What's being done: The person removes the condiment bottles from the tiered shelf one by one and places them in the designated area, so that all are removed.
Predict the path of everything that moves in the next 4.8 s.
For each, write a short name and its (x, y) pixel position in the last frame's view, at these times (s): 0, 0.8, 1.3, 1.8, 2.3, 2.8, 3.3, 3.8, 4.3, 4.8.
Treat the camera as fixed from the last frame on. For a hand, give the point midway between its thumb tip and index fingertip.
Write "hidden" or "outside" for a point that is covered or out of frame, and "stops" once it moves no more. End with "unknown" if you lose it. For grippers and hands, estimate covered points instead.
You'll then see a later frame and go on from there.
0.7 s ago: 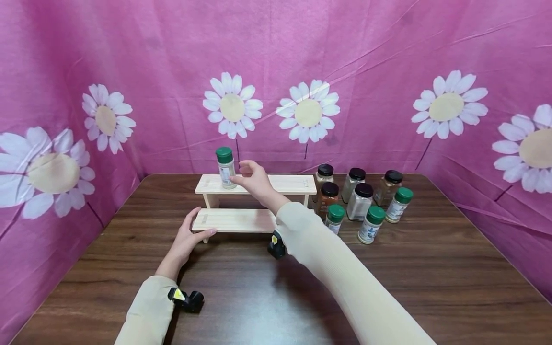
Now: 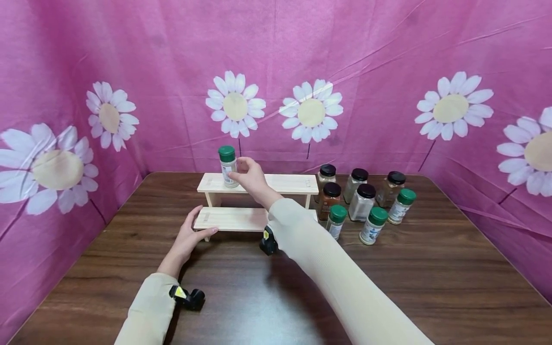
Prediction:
green-capped spice bottle with pale powder: (229, 167) (229, 168) (230, 167) (230, 168) (237, 168) (254, 167) (266, 166) (276, 165) (300, 164) (320, 165)
right hand: (235, 166) (231, 166) (232, 167) (231, 168) (239, 167) (258, 166) (269, 164) (281, 164) (305, 163) (327, 164)

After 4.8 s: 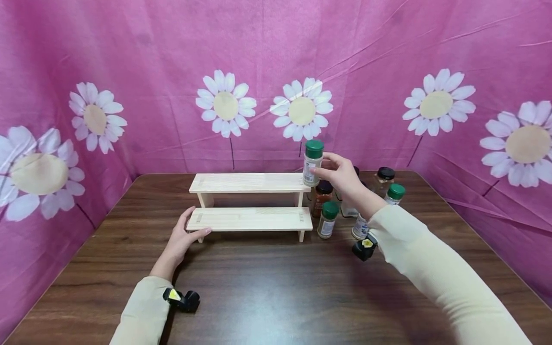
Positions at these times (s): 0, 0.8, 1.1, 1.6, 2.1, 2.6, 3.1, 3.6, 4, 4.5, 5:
green-capped spice bottle with pale powder: (312, 163) (349, 163) (364, 164) (385, 169) (397, 179) (407, 195) (403, 208) (402, 215) (404, 219) stops
right hand: (318, 162) (354, 162) (370, 163) (392, 169) (410, 182) (417, 198) (413, 209) (411, 217) (414, 220) stops

